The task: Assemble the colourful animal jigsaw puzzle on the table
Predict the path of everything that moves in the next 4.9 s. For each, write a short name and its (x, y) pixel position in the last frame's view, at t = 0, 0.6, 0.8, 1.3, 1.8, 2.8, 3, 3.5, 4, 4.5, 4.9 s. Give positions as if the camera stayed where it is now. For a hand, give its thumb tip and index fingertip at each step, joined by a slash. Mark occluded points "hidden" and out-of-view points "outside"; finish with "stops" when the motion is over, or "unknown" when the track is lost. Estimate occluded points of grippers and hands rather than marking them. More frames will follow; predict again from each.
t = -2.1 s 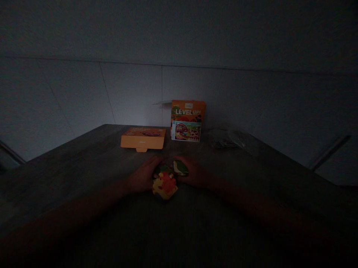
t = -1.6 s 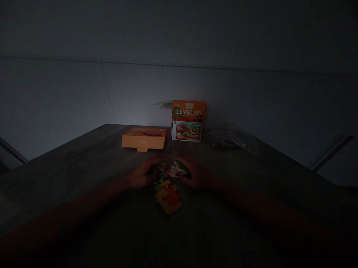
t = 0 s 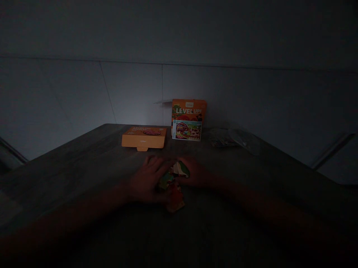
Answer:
stack of colourful jigsaw pieces: (175, 173) (175, 167) (175, 165) (175, 164) (177, 167) (174, 165) stops
orange and red jigsaw piece: (175, 198) (173, 182) (171, 179) (171, 176) (172, 179) (170, 172) (170, 173) (170, 171) hidden hidden hidden
left hand: (170, 203)/(176, 164) (170, 181)/(166, 164) (169, 176)/(164, 163) (167, 173)/(163, 161) (169, 189)/(174, 165) (167, 179)/(168, 154) (169, 188)/(171, 156) (164, 172)/(168, 155) (164, 170)/(164, 155) (165, 172)/(163, 158) (163, 166)/(165, 159)
right hand: (175, 181)/(174, 160) (180, 170)/(179, 154) (180, 169)/(181, 154) (180, 169)/(182, 151) (176, 174)/(177, 154) (179, 170)/(178, 155) (178, 172)/(177, 156) (178, 171)/(178, 157) (177, 171)/(177, 161) (180, 171)/(178, 158) (182, 171)/(178, 158)

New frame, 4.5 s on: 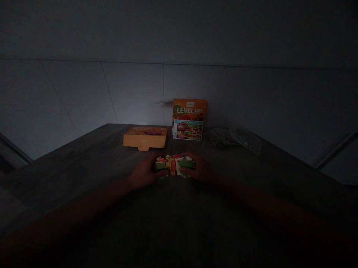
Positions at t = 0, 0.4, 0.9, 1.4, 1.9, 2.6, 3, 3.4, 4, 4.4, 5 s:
left hand: (166, 171)/(164, 157) (164, 165)/(166, 158) (164, 169)/(165, 157) (162, 162)/(163, 160) (161, 162)/(163, 162) (166, 174)/(169, 163) (163, 167)/(168, 164) (162, 165)/(168, 163) (168, 174)/(170, 163) (167, 183)/(170, 161) (165, 174)/(169, 160)

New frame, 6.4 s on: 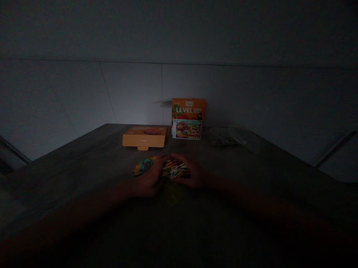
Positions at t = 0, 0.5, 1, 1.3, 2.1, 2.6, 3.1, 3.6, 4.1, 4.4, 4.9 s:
stack of colourful jigsaw pieces: (176, 169) (177, 165) (179, 160) (181, 159) (177, 169) (177, 169) (177, 168) (177, 169) (177, 169) (177, 169) (174, 169)
green jigsaw piece: (173, 194) (171, 183) (170, 174) (160, 161) (161, 160) (157, 152) (161, 159) (164, 156) (156, 153) (161, 165) hidden
left hand: (165, 178)/(174, 157) (169, 202)/(182, 187) (167, 175)/(169, 178) (154, 153)/(154, 159) (159, 155)/(159, 159) (154, 154)/(152, 147) (160, 158)/(160, 160) (158, 155)/(157, 158) (152, 150)/(152, 148) (161, 159)/(163, 158) (169, 180)/(170, 160)
right hand: (175, 182)/(171, 155) (176, 175)/(172, 157) (179, 168)/(177, 152) (179, 169)/(179, 153) (175, 182)/(172, 159) (176, 182)/(172, 160) (176, 183)/(173, 155) (176, 183)/(173, 159) (177, 183)/(173, 159) (176, 183)/(172, 160) (176, 185)/(173, 155)

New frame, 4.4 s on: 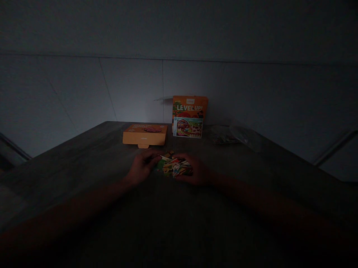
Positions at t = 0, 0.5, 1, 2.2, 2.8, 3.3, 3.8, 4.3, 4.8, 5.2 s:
stack of colourful jigsaw pieces: (177, 167) (174, 167) (176, 173) (169, 170) (170, 169) (170, 167) (170, 166) (169, 168) stops
left hand: (161, 157)/(163, 156) (170, 177)/(171, 158) (173, 197)/(176, 158) (169, 182)/(170, 157) (171, 182)/(170, 159) (171, 179)/(170, 156) (171, 175)/(169, 155) (172, 180)/(171, 158) (170, 179)/(174, 158) (172, 178)/(175, 157)
right hand: (177, 181)/(173, 158) (176, 182)/(174, 153) (178, 187)/(172, 155) (174, 186)/(170, 165) (175, 180)/(173, 160) (176, 179)/(173, 159) (176, 174)/(172, 157) (179, 175)/(171, 164) stops

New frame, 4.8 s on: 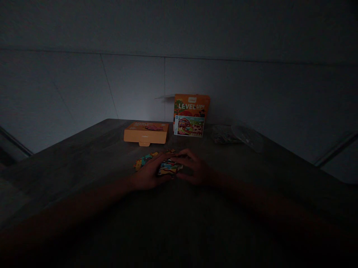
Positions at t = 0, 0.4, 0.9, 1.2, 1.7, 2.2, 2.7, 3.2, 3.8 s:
stack of colourful jigsaw pieces: (171, 167) (171, 168) (171, 169) (171, 168) (172, 167) (173, 165) (175, 165) (179, 170) (177, 173)
left hand: (171, 177)/(175, 157) (173, 176)/(176, 156) (173, 176)/(176, 158) (172, 181)/(176, 158) (168, 174)/(174, 159) (168, 175)/(173, 156) (172, 168)/(172, 163) (176, 178)/(175, 162) (178, 175)/(177, 162)
right hand: (177, 176)/(171, 160) (177, 173)/(171, 162) (177, 184)/(172, 160) (176, 180)/(172, 159) (178, 175)/(176, 161) (180, 164)/(184, 162) (183, 159)/(185, 162) (183, 154)/(181, 158) (183, 152)/(183, 156)

